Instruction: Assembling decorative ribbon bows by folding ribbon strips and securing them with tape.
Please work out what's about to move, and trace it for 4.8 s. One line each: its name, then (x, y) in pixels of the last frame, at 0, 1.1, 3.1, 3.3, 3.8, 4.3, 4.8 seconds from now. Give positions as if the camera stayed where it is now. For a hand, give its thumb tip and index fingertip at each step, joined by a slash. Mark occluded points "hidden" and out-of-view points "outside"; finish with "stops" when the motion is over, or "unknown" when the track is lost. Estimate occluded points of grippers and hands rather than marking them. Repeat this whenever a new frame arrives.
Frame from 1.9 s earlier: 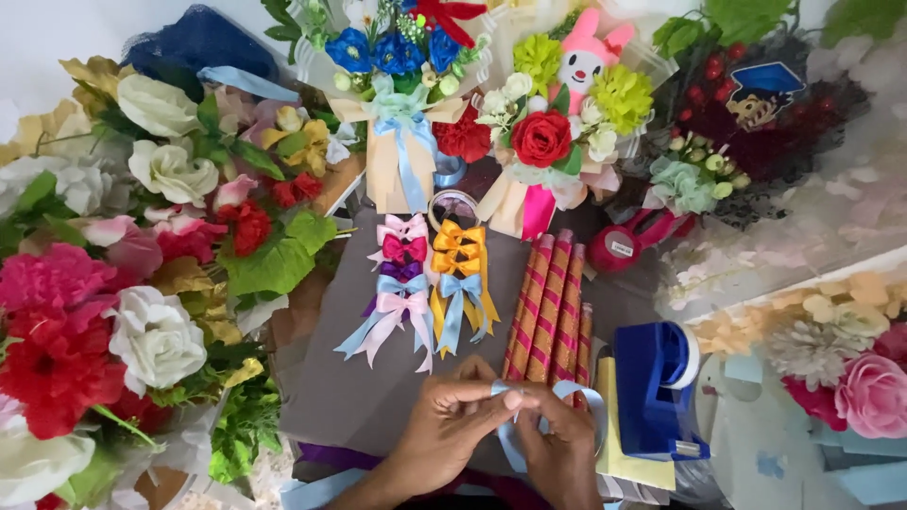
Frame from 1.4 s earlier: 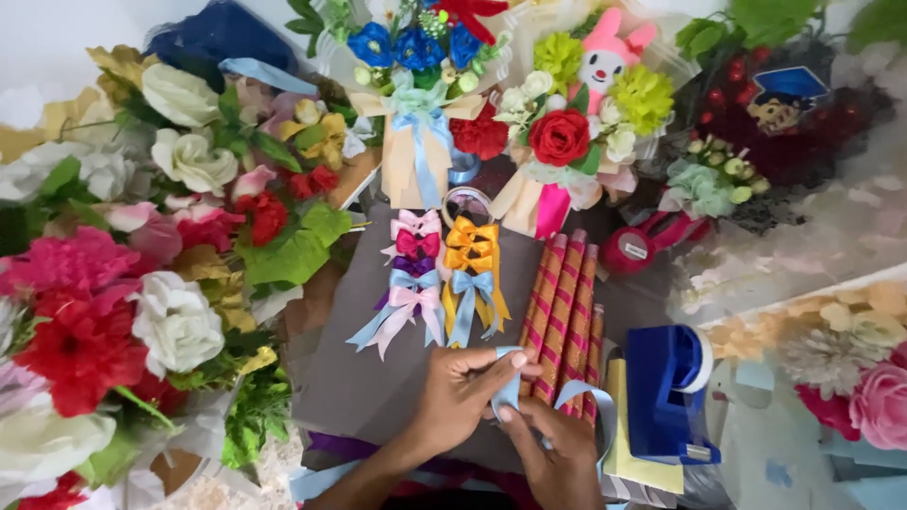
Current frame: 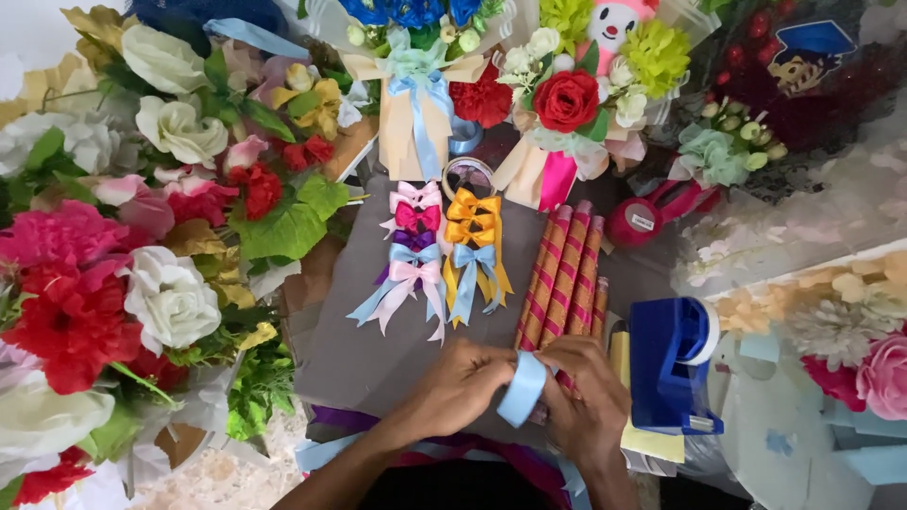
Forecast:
light blue satin ribbon strip: (523, 388) (504, 371) (529, 349) (534, 349) (511, 339) (517, 358) (537, 318)
left hand: (511, 371)/(491, 399) (510, 378)/(530, 401) (539, 303)/(539, 257) (544, 322)/(551, 274) (524, 320)/(528, 257) (521, 334)/(525, 268) (532, 374)/(549, 331)
right hand: (532, 366)/(540, 357) (503, 407)/(497, 330) (575, 463)/(580, 486) (525, 397)/(528, 372) (508, 379)/(491, 381) (527, 394)/(508, 394) (578, 226)/(557, 244)

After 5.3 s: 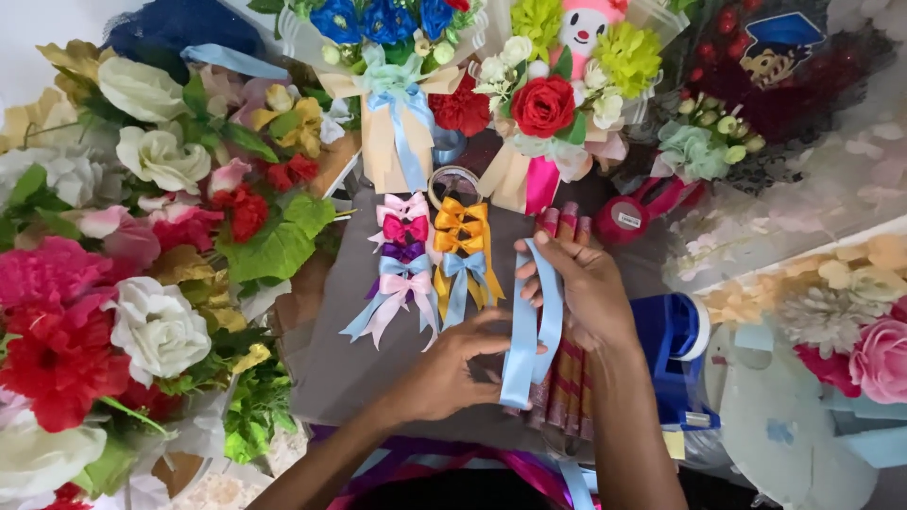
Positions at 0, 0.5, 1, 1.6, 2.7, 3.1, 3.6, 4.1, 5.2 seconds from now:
light blue satin ribbon strip: (524, 337) (519, 353) (511, 353) (504, 326) (501, 346) (520, 353) (523, 345) (499, 349) (494, 344)
left hand: (523, 398)/(545, 351) (526, 407)/(533, 361) (524, 392)/(536, 324) (520, 349)/(528, 292) (505, 329)/(512, 280) (517, 353)/(519, 322) (526, 378)/(518, 348) (500, 360)/(516, 303) (504, 332)/(512, 282)
right hand: (537, 236)/(515, 248) (519, 252)/(501, 270) (541, 304)/(505, 306) (496, 358)/(492, 360) (513, 421)/(503, 423) (561, 369)/(540, 378) (563, 281)/(550, 297) (590, 407)/(567, 410) (488, 402)/(486, 411)

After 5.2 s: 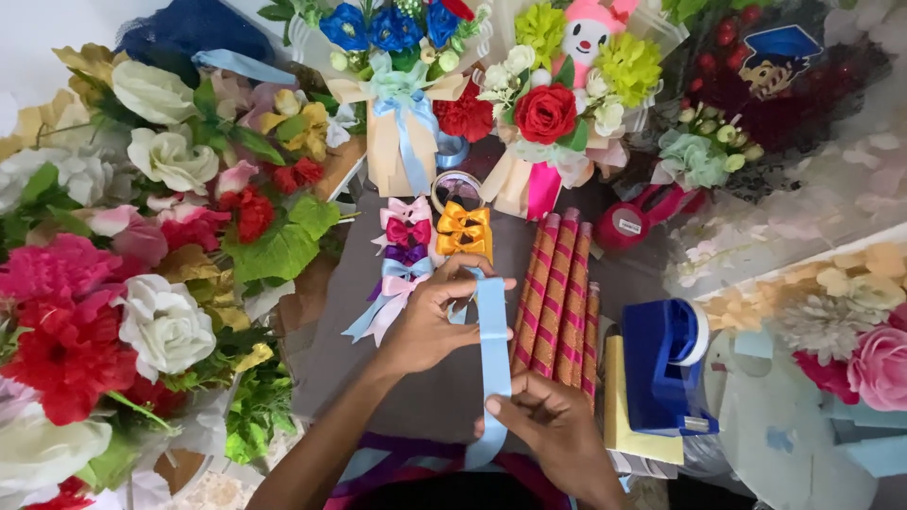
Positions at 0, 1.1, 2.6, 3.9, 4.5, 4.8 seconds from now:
light blue satin ribbon strip: (495, 344) (529, 364) (511, 337) (514, 338) (502, 344) (503, 350)
left hand: (505, 333)/(513, 284) (526, 393)/(541, 377) (516, 350)/(517, 314) (510, 353)/(511, 346) (519, 371)/(523, 317) (520, 378)/(528, 326)
right hand: (489, 402)/(486, 411) (555, 289)/(542, 319) (543, 380)/(543, 377) (473, 380)/(490, 358) (552, 340)/(531, 326) (499, 359)/(480, 336)

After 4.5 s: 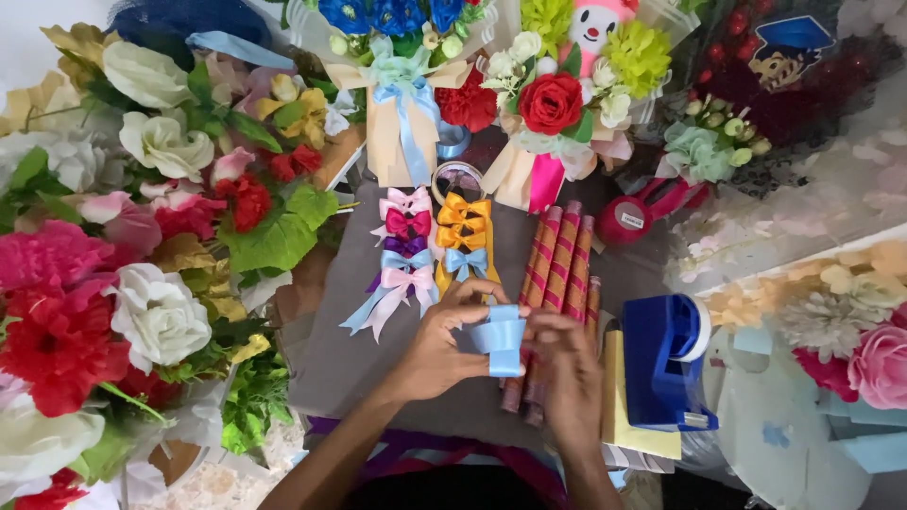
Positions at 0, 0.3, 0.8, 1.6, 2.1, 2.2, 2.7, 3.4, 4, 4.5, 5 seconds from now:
light blue satin ribbon strip: (503, 340) (504, 346) (507, 348) (504, 349) (510, 355) (508, 355) (502, 356) (504, 366) (508, 356) (492, 341) (492, 345)
left hand: (520, 367)/(525, 313) (521, 374)/(530, 322) (523, 377)/(531, 322) (514, 374)/(521, 321) (524, 382)/(520, 361) (522, 382)/(519, 357) (511, 386)/(512, 359) (510, 387)/(519, 362) (512, 383)/(523, 351) (503, 358)/(503, 338) (497, 362)/(500, 333)
right hand: (554, 336)/(533, 322) (500, 355)/(481, 331) (479, 361)/(478, 364) (549, 352)/(546, 357) (525, 336)/(527, 336) (522, 342)/(521, 331) (512, 376)/(505, 333) (506, 366)/(499, 361) (494, 376)/(504, 377) (509, 360)/(504, 327) (527, 358)/(515, 366)

